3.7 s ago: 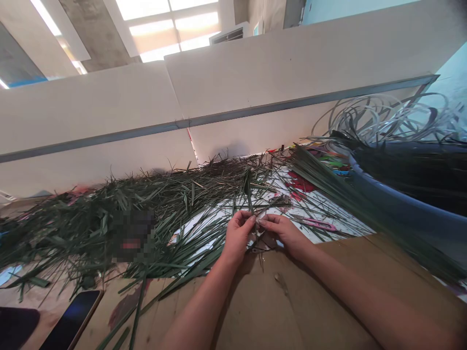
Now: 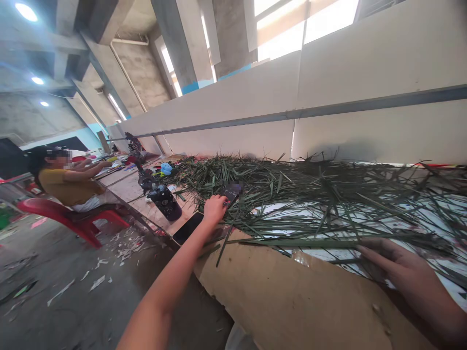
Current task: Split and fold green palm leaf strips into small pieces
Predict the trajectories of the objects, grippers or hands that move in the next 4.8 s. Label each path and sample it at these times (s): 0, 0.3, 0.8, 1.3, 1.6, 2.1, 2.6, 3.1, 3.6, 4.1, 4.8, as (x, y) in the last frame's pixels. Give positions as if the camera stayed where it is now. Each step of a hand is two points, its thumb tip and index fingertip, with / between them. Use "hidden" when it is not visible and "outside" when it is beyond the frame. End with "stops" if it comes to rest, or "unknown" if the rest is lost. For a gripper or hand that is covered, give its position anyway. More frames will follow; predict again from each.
folded green palm leaf piece: hidden hidden hidden hidden hidden hidden (340, 189) (361, 185) (341, 176) (386, 188) (419, 204)
left hand: (226, 205)/(227, 202) (227, 206)/(228, 202) (225, 209)/(226, 205) (225, 205)/(223, 203) (222, 203)/(223, 204) (246, 212)/(248, 212) (340, 234)/(341, 235) (379, 221)/(372, 218) (365, 221)/(360, 217) (392, 233)/(375, 234) (404, 251)/(387, 250)
right hand: (357, 248)/(359, 245) (357, 248)/(358, 245) (359, 248)/(359, 244) (358, 248)/(359, 245) (359, 247)/(358, 245) (358, 247)/(358, 245) (363, 241)/(363, 242) (374, 235)/(372, 239) (368, 241)/(366, 241) (390, 226)/(379, 225) (399, 227)/(396, 232)

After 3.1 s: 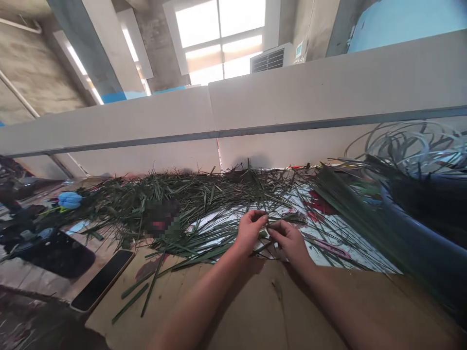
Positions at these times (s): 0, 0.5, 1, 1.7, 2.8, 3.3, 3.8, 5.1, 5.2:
folded green palm leaf piece: (257, 193) (246, 187) (268, 193) (283, 201) (257, 217) (258, 216) (263, 212) (248, 206) (247, 207)
left hand: (269, 218)/(267, 216) (263, 220)/(261, 216) (274, 225)/(269, 228) (282, 236)/(276, 239) (259, 215)/(258, 214) (257, 212)/(260, 214) (261, 215)/(265, 219) (257, 216)/(253, 215) (256, 215)/(252, 214)
right hand: (269, 229)/(270, 232) (267, 235)/(267, 235) (273, 220)/(271, 220) (277, 220)/(279, 222) (258, 239)/(254, 235) (260, 237)/(256, 231) (264, 233)/(261, 227) (264, 233)/(269, 220) (265, 234)/(268, 226)

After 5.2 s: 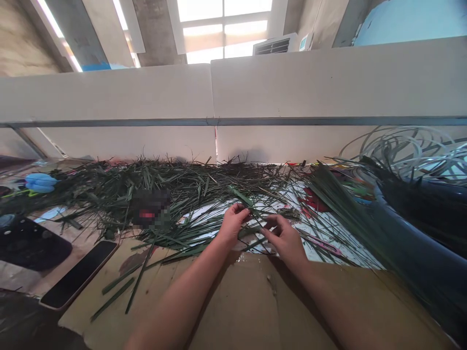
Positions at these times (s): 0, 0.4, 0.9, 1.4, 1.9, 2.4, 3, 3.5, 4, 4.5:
folded green palm leaf piece: (244, 200) (244, 199) (244, 200) (245, 200) (250, 201) (249, 198) (248, 194) (242, 198) (238, 206) (238, 208)
left hand: (254, 209)/(249, 208) (255, 209)/(249, 210) (256, 210)/(250, 211) (256, 210)/(250, 213) (261, 215)/(254, 217) (259, 216)/(254, 215) (255, 209)/(250, 209) (239, 198)/(239, 202) (238, 196)/(242, 201) (239, 199)/(238, 205)
right hand: (261, 229)/(264, 221) (263, 227)/(263, 228) (261, 229)/(261, 230) (261, 229)/(262, 230) (261, 228)/(262, 230) (258, 230)/(259, 231) (259, 228)/(259, 233) (257, 231)/(258, 233) stops

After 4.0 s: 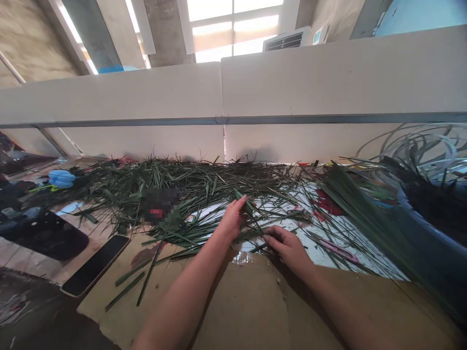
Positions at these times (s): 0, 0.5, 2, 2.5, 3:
folded green palm leaf piece: (247, 205) (246, 207) (260, 189) (264, 184) (264, 185)
left hand: (248, 195)/(251, 201) (248, 199)/(247, 204) (246, 198)/(251, 207) (265, 211)/(264, 215) (279, 222)/(276, 220)
right hand: (264, 236)/(264, 239) (266, 233)/(266, 236) (276, 223)/(275, 227) stops

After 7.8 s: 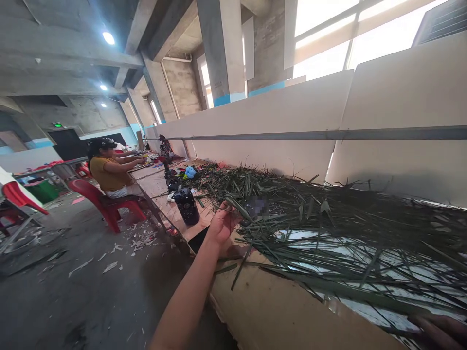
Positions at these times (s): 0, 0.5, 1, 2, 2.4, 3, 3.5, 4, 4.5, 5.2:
folded green palm leaf piece: (237, 207) (234, 205) (219, 187) (324, 209) (344, 207) outside outside outside outside outside
left hand: (232, 207)/(228, 203) (227, 205)/(224, 200) (216, 185)/(213, 182) (326, 224)/(317, 223) (336, 223)/(333, 225) (419, 303)/(409, 307) (454, 272)/(438, 269) outside outside (418, 245)/(407, 236)

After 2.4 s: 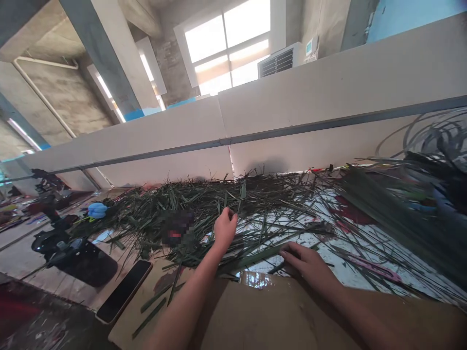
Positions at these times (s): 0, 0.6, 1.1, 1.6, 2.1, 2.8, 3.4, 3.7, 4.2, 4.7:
folded green palm leaf piece: (237, 201) (297, 222) (296, 226) (290, 232) (291, 233) (291, 234) (292, 235) (287, 231) (283, 229) (287, 232)
left hand: (237, 216)/(234, 218) (276, 252)/(274, 258) (277, 225)/(275, 226) (294, 224)/(290, 224) (293, 224)/(288, 226) (267, 214)/(266, 209) (294, 237)/(293, 233) (289, 231)/(284, 231) (288, 229)/(281, 232) (292, 234)/(284, 236)
right hand: (281, 251)/(284, 259) (304, 227)/(304, 240) (296, 238)/(303, 251) (289, 244)/(297, 256) (290, 246)/(297, 256) (294, 245)/(295, 254) (302, 243)/(295, 247) (298, 236)/(294, 246) (330, 239)/(325, 240) (377, 268)/(369, 263)

